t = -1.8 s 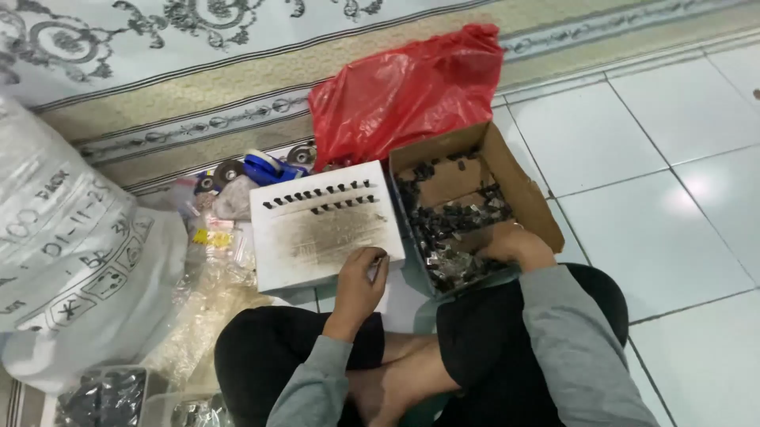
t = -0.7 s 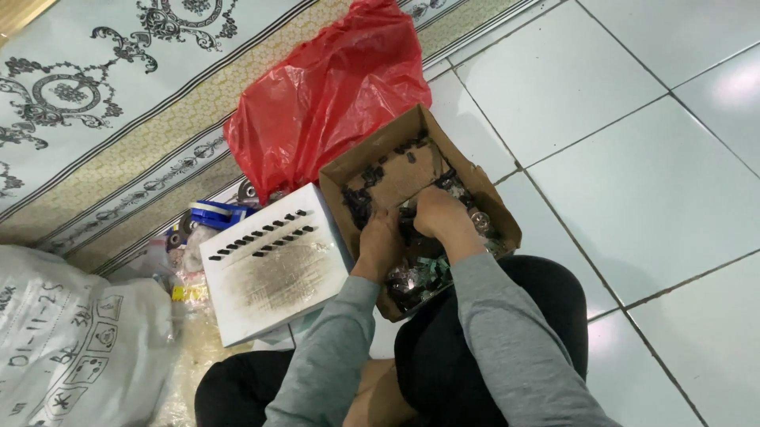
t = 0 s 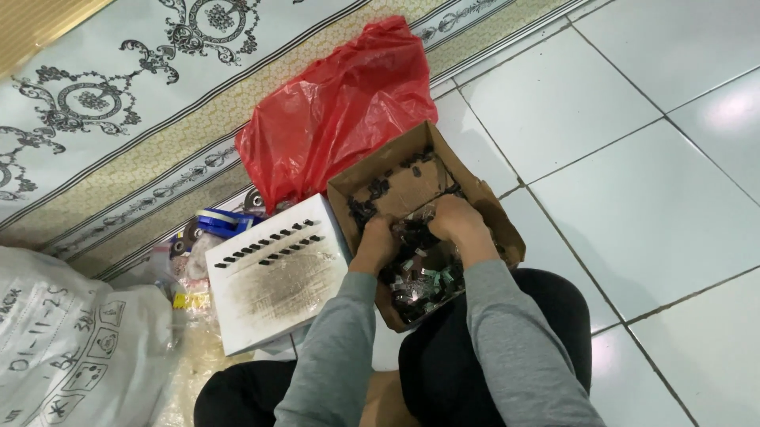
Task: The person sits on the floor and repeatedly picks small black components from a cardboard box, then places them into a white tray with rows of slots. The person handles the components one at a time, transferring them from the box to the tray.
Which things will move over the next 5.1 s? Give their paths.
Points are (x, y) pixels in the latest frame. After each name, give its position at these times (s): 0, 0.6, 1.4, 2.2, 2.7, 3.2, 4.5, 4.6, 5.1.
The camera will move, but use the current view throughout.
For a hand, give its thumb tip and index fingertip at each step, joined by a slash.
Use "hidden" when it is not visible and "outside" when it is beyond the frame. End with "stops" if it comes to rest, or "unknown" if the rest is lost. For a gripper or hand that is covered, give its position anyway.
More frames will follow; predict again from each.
left hand: (399, 230)/(400, 223) (420, 232)/(418, 224) (382, 193)/(372, 198) (417, 218)/(416, 218) (418, 231)/(416, 223) (416, 227)/(418, 230) (293, 330)/(295, 318) (292, 325)/(294, 315) (298, 321)/(302, 313)
right hand: (440, 223)/(442, 221) (426, 225)/(427, 228) (427, 225)/(432, 231) (428, 226)/(432, 227) (429, 219)/(429, 227) (435, 217)/(434, 222) (314, 313)/(316, 312) stops

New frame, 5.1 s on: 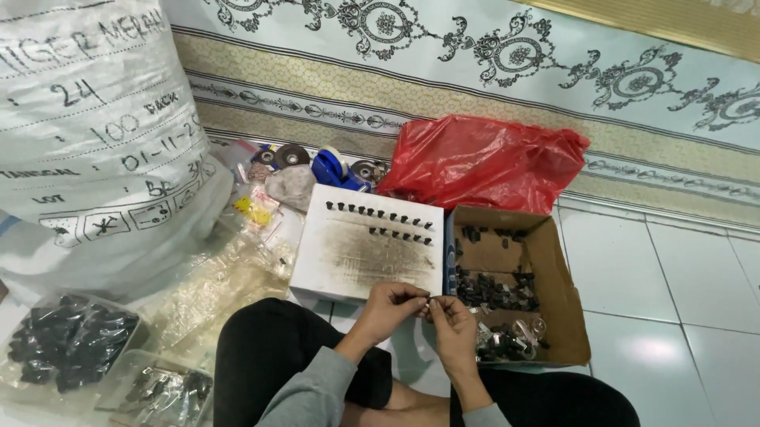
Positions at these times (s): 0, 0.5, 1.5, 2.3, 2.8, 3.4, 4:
small black component: (429, 300) (428, 293) (397, 264) (369, 233) (371, 232) (372, 241) (372, 241)
left hand: (426, 300)/(429, 295) (423, 293)/(426, 288) (391, 266)/(396, 258) (347, 246)/(350, 236) (351, 246)/(354, 235) (373, 257)/(375, 250) (464, 305)/(469, 295)
right hand: (432, 302)/(428, 304) (436, 295)/(434, 296) (408, 268)/(406, 266) (374, 233)/(374, 228) (377, 235)/(377, 229) (480, 249)/(475, 238) (513, 314)/(513, 302)

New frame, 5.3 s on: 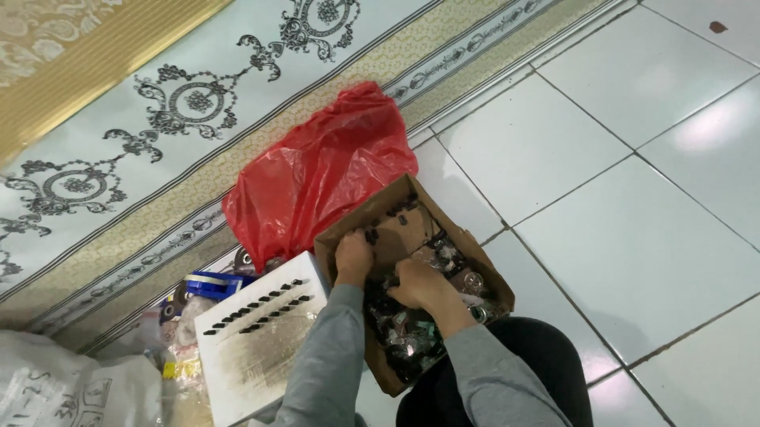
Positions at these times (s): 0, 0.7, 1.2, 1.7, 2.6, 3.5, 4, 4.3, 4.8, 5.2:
small black component: hidden hidden hidden hidden (316, 383) outside (296, 420) (274, 409) (228, 362) (233, 347)
left hand: (365, 245)/(361, 241) (379, 267)/(381, 274) (393, 279)/(394, 273) (392, 275)/(391, 275) (302, 410)/(305, 394) outside outside outside outside/(246, 420) (263, 422)/(268, 412)
right hand: (388, 291)/(401, 276) (395, 285)/(408, 278) (404, 272)/(409, 278) (414, 250)/(418, 263) (334, 382)/(334, 393) outside (297, 425)/outside outside (205, 387)/(207, 376) (214, 365)/(216, 358)

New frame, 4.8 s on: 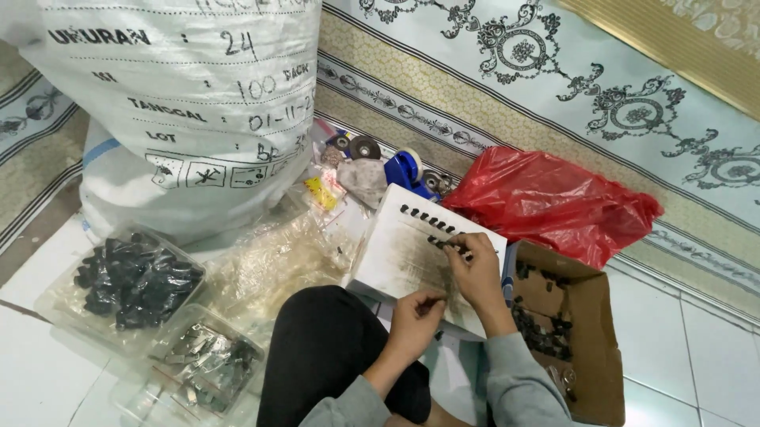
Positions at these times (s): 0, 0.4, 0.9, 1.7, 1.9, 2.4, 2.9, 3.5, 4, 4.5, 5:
small black component: (449, 244) (429, 232) (429, 234) (424, 241) stops
left hand: (443, 302)/(450, 297) (452, 309)/(455, 306) (456, 310)/(459, 307) (468, 326)/(469, 320) (497, 344)/(498, 340) (520, 303)/(518, 300) (517, 288)/(514, 287) (534, 308)/(529, 294) (567, 329)/(546, 329) (562, 334)/(542, 327) (577, 328)/(569, 324)
right hand: (447, 248)/(450, 242) (430, 233)/(429, 229) (429, 236)/(432, 229) (605, 318)/(604, 306) (574, 364)/(579, 356) (563, 353)/(559, 344) (572, 341)/(564, 341) (557, 340)/(550, 342) (582, 346)/(571, 352) (554, 337)/(548, 343) (595, 335)/(584, 331)

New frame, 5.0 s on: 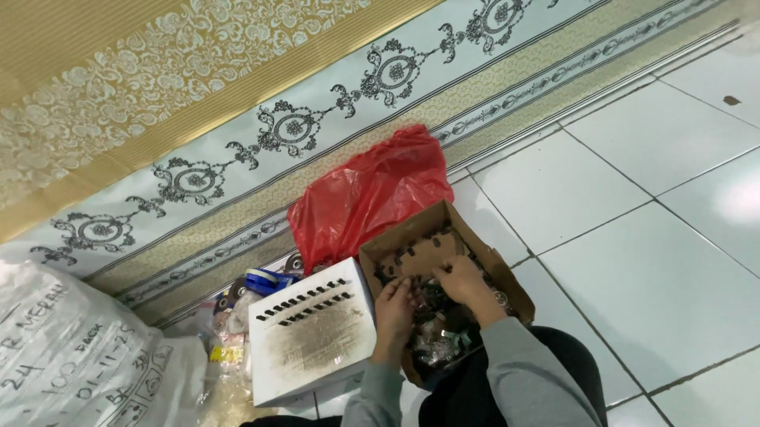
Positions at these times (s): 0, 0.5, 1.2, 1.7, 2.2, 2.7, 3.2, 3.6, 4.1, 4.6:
small black component: hidden (338, 345) (345, 353) (345, 345) (277, 330) (283, 329) stops
left hand: (409, 280)/(411, 278) (327, 352)/(330, 343) (318, 366)/(320, 355) (314, 361)/(317, 353) (348, 386)/(354, 368) (361, 378)/(366, 383) (333, 387)/(343, 364) (331, 379)/(341, 363) (376, 344)/(381, 335) (419, 285)/(419, 286)
right hand: (434, 266)/(445, 263) (386, 304)/(390, 311) (336, 354)/(335, 359) (333, 355)/(336, 347) (255, 344)/(257, 340) (266, 339)/(267, 334) (282, 290)/(285, 280) (442, 315)/(460, 303) (424, 329)/(434, 320) (449, 309)/(453, 312)

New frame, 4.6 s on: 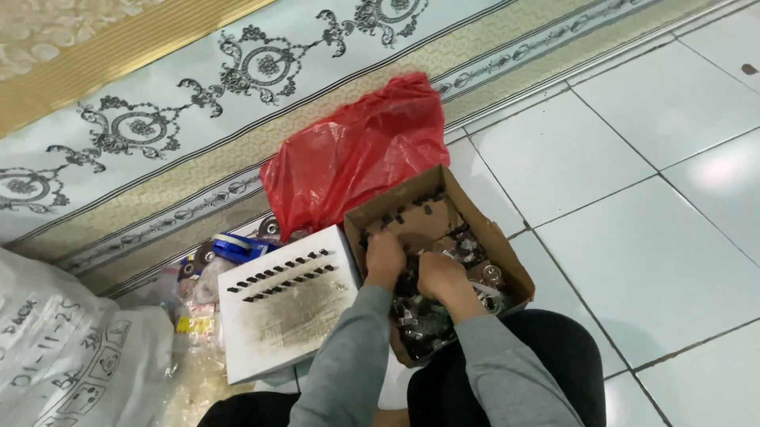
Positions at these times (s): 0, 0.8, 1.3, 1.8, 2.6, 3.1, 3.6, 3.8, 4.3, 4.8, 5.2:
small black component: hidden hidden hidden hidden (342, 320) (323, 335) (232, 327) (217, 330) (231, 323) stops
left hand: (393, 252)/(393, 253) (430, 241)/(422, 241) (432, 234)/(423, 240) (413, 248)/(412, 249) (331, 329)/(333, 320) (310, 344)/(313, 337) (314, 361)/(326, 346) (315, 367)/(324, 353) (323, 371)/(329, 358) (329, 372)/(337, 365) (324, 374)/(334, 355)
right hand: (425, 280)/(428, 282) (439, 244)/(438, 257) (437, 241)/(435, 255) (433, 236)/(436, 235) (347, 318)/(347, 320) (325, 337)/(327, 340) (227, 331)/(231, 327) (214, 332)/(214, 329) (228, 325)/(230, 321) (233, 295)/(239, 288) (404, 289)/(413, 276)

